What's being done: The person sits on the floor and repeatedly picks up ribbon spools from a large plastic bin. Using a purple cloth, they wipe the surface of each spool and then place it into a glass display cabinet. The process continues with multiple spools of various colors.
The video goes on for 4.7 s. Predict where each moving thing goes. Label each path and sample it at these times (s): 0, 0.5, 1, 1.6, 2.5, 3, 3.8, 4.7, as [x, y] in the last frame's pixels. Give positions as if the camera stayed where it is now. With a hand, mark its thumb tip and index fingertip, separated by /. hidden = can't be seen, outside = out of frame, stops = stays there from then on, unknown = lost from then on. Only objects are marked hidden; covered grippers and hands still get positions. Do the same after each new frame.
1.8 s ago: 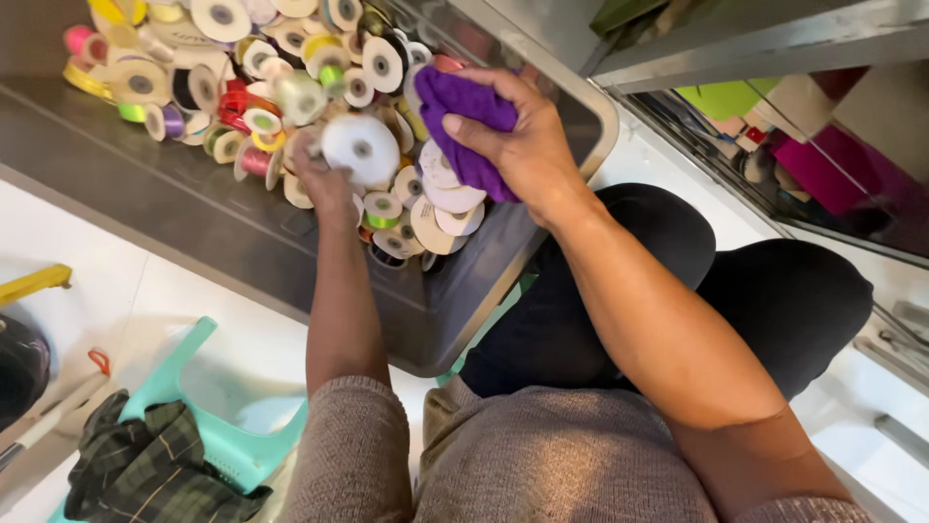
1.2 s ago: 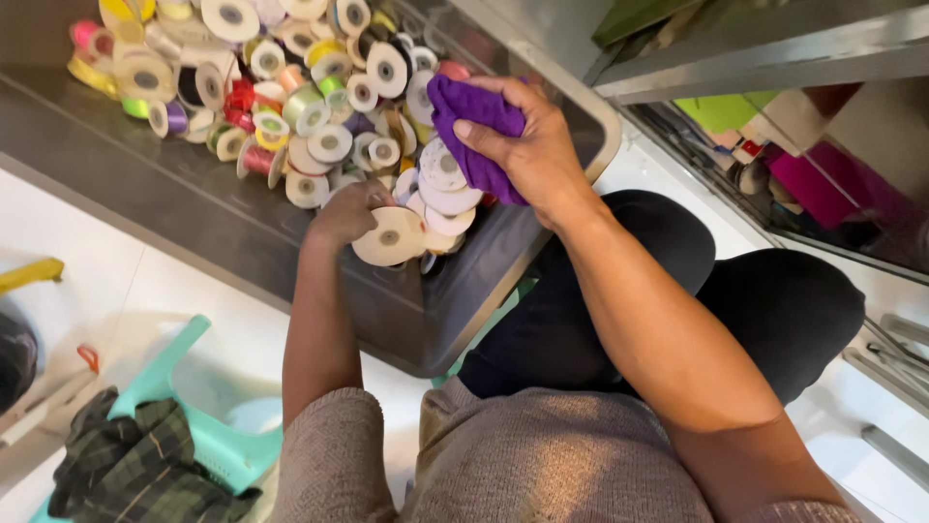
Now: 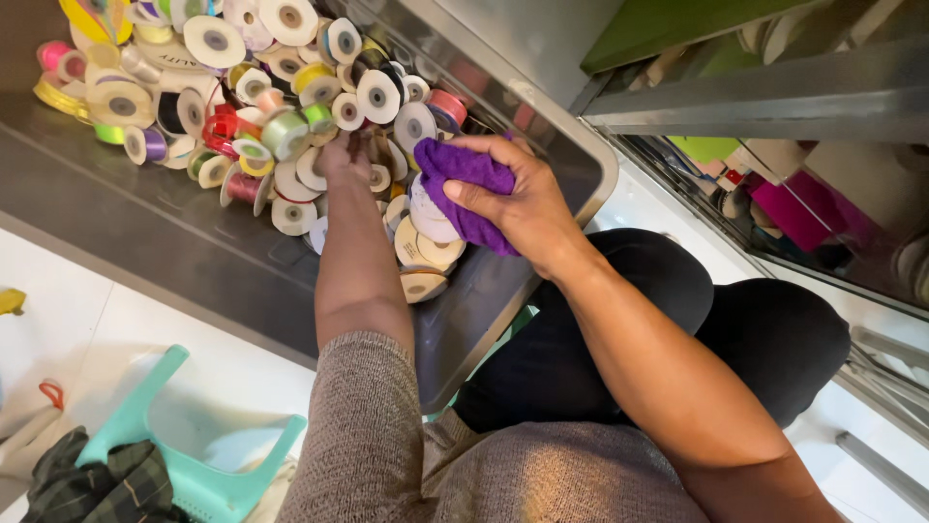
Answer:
purple cloth: [467, 186] [466, 189] [465, 187] [469, 182] [497, 151] [490, 184] [593, 272] outside
large white ribbon spool: hidden hidden hidden hidden [480, 205] [439, 164] [534, 202] outside
left hand: [348, 123]/[332, 124] [293, 79]/[303, 94] [309, 91]/[286, 90] [348, 157]/[335, 156] [477, 220]/[450, 167] [422, 224]/[368, 172] [500, 255]/[461, 188] [848, 396]/[917, 342]
right hand: [435, 190]/[446, 143] [446, 190]/[448, 148] [448, 190]/[450, 144] [443, 186]/[456, 138] [479, 175]/[486, 137] [478, 204]/[481, 164] [570, 293]/[582, 258] outside

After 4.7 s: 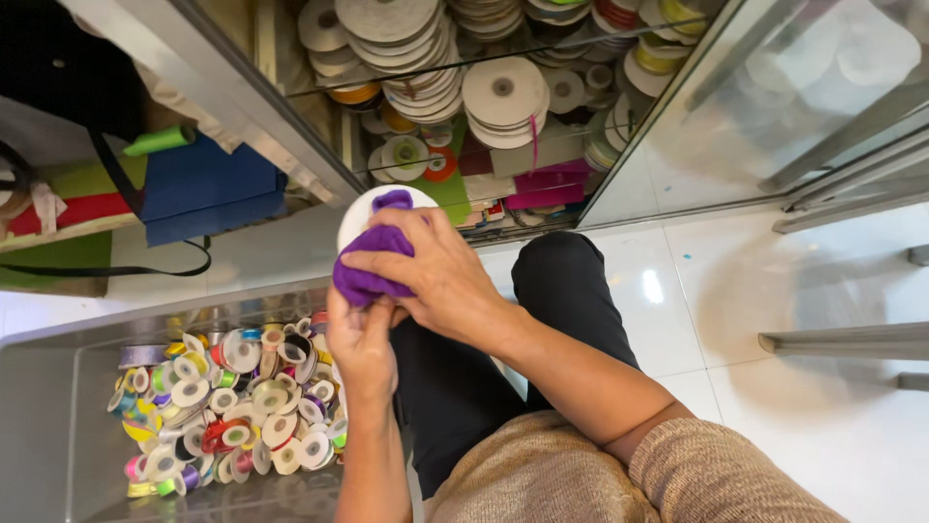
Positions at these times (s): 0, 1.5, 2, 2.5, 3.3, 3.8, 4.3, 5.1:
purple cloth: [373, 259] [435, 237] [470, 206] [493, 200] [545, 182] [492, 190] [460, 165] [558, 66]
large white ribbon spool: [386, 234] [401, 226] [464, 230] [456, 189] [455, 159] [422, 184] [409, 201] [486, 129]
left hand: [383, 291]/[350, 256] [394, 278]/[347, 242] [455, 272]/[423, 230] [444, 235]/[406, 196] [438, 204]/[404, 172] [403, 227]/[371, 195] [389, 246]/[356, 212] [469, 162]/[434, 140]
right hand: [383, 283]/[351, 260] [438, 258]/[416, 233] [465, 224]/[456, 198] [486, 219]/[479, 187] [538, 159]/[555, 142] [474, 168]/[491, 156] [435, 152]/[441, 140] [561, 50]/[573, 26]

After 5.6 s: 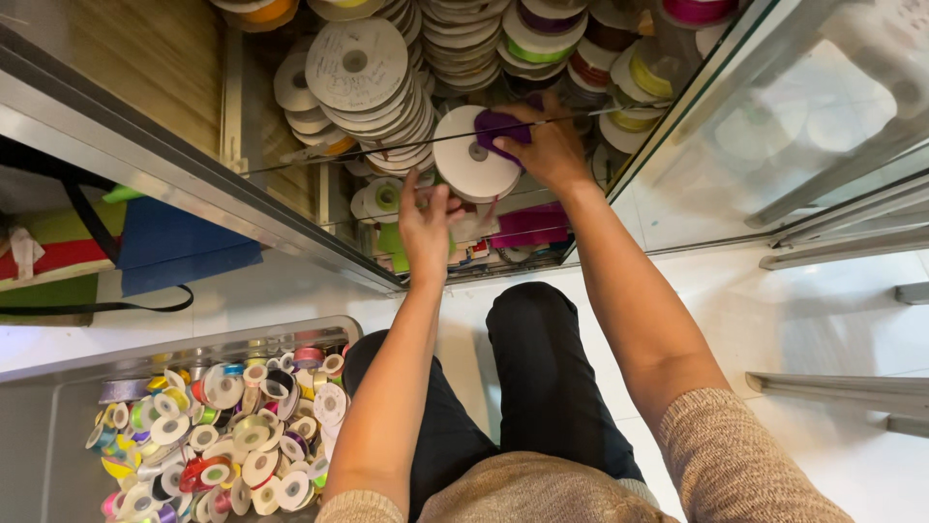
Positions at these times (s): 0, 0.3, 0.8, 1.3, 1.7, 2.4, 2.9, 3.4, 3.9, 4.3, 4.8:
purple cloth: [502, 129] [499, 129] [501, 129] [512, 151] [533, 135] [556, 167] [526, 183] [528, 181] [525, 166] [513, 142] [516, 151]
large white ribbon spool: [476, 150] [476, 146] [477, 145] [470, 142] [473, 141] [484, 139] [482, 138] [491, 124] [493, 111] [479, 94] [475, 94]
left hand: [441, 188]/[412, 169] [478, 244]/[477, 234] [491, 219]/[498, 215] [456, 174]/[421, 167] [462, 163]/[423, 149] [475, 193]/[431, 176] [460, 160]/[433, 147] [486, 149]/[446, 124] [478, 115]/[446, 96] [470, 125]/[453, 99] [460, 153]/[453, 116]
right hand: [497, 140]/[495, 109] [496, 146]/[496, 111] [495, 146]/[495, 114] [505, 151]/[524, 132] [522, 110]/[532, 103] [563, 133]/[567, 131] [538, 155]/[543, 154] [534, 152]/[539, 151] [526, 139]/[533, 138] [518, 112]/[524, 124] [522, 127]/[526, 132]

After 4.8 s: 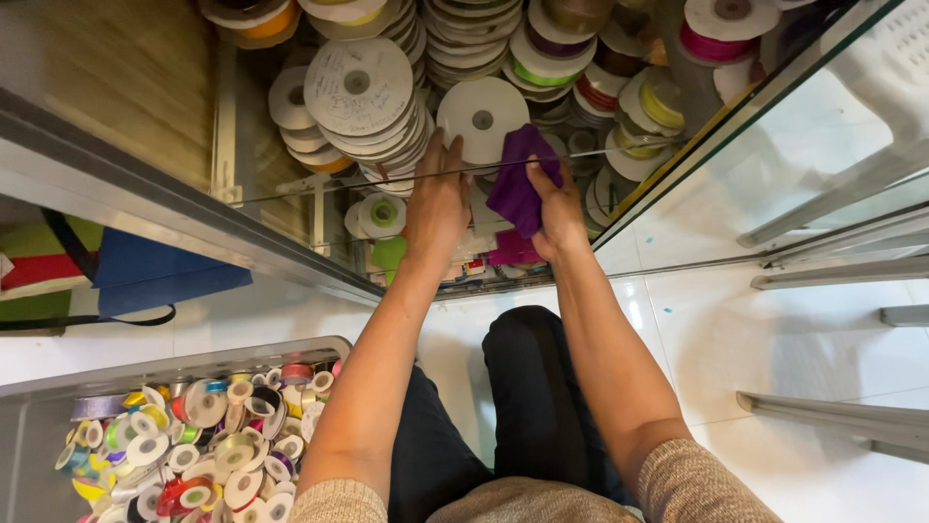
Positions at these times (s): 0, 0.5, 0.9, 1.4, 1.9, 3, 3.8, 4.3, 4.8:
purple cloth: [523, 177] [518, 171] [527, 173] [526, 167] [537, 199] [259, 430] [265, 407] [267, 412] [273, 411]
large white ribbon spool: [483, 119] [483, 124] [482, 124] [478, 126] [474, 136] stops
large white spool with yellow ribbon: hidden hidden hidden hidden hidden [320, 447] [341, 428] [335, 430] [317, 451]
left hand: [465, 176]/[459, 139] [469, 176]/[458, 140] [471, 175]/[461, 139] [468, 186]/[458, 148] [459, 246]/[451, 200] [287, 460]/[280, 445] [348, 433]/[300, 436] [332, 431]/[286, 435] [316, 463]/[300, 453]
right hand: [530, 154]/[533, 158] [523, 138]/[528, 153] [530, 146]/[533, 155] [533, 141]/[527, 148] [546, 167]/[545, 168] [240, 434]/[230, 394] [253, 408]/[244, 388] [258, 411]/[246, 394] [272, 413]/[252, 392]

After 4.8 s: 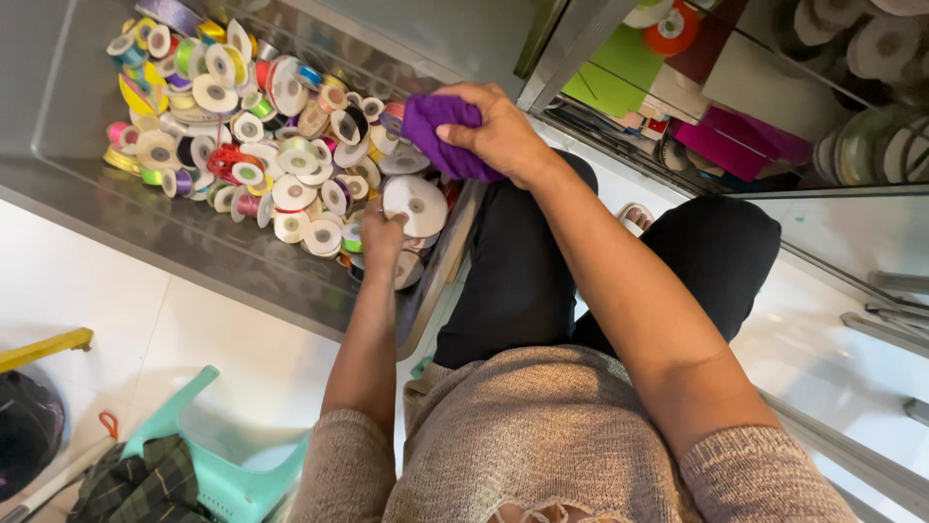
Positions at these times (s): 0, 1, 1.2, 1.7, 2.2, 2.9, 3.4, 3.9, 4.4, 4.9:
purple cloth: [443, 135] [644, 117] [743, 112] [755, 152] [841, 148] [758, 168] [836, 158] [715, 190] [792, 161] [742, 174]
large white spool with yellow ribbon: [414, 206] [579, 109] [656, 140] [741, 136] [757, 173] [722, 180] [744, 206] [714, 163] [716, 200] [691, 207]
left hand: [403, 216]/[386, 197] [524, 157]/[491, 88] [587, 182]/[572, 107] [654, 175]/[656, 88] [667, 208]/[672, 120] [660, 212]/[663, 134] [667, 231]/[678, 150] [638, 198]/[638, 115] [643, 228]/[644, 150] [645, 229]/[641, 156]
right hand: [442, 137]/[432, 96] [610, 138]/[634, 91] [697, 131]/[742, 82] [715, 183]/[739, 137] [796, 167]/[847, 120] [726, 190]/[757, 150] [790, 178]/[836, 136] [694, 215]/[702, 178] [753, 184]/[793, 141] [707, 201]/[742, 159]

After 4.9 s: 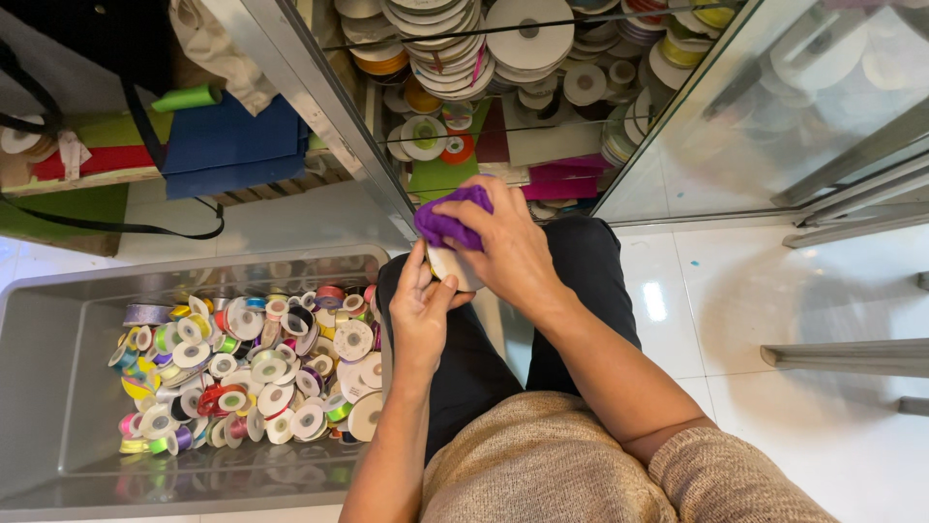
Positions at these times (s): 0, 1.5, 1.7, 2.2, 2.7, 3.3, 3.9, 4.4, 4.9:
purple cloth: [451, 218] [509, 166] [485, 176] [450, 212] [490, 181] [459, 208] [488, 196] [476, 201] [451, 225]
large white spool with yellow ribbon: [457, 250] [480, 210] [474, 214] [420, 193] [451, 211] [442, 212] [448, 222] [469, 242] [426, 220]
left hand: [452, 278]/[420, 238] [464, 248]/[434, 203] [460, 246]/[432, 204] [410, 235]/[370, 201] [438, 250]/[406, 210] [433, 251]/[400, 212] [435, 262]/[402, 223] [461, 273]/[433, 231] [419, 259]/[383, 220]
right hand: [449, 243]/[441, 212] [500, 188]/[497, 156] [482, 201]/[471, 169] [455, 235]/[435, 213] [486, 203]/[477, 174] [457, 233]/[446, 206] [482, 219]/[476, 189] [474, 227]/[467, 198] [451, 250]/[440, 222]

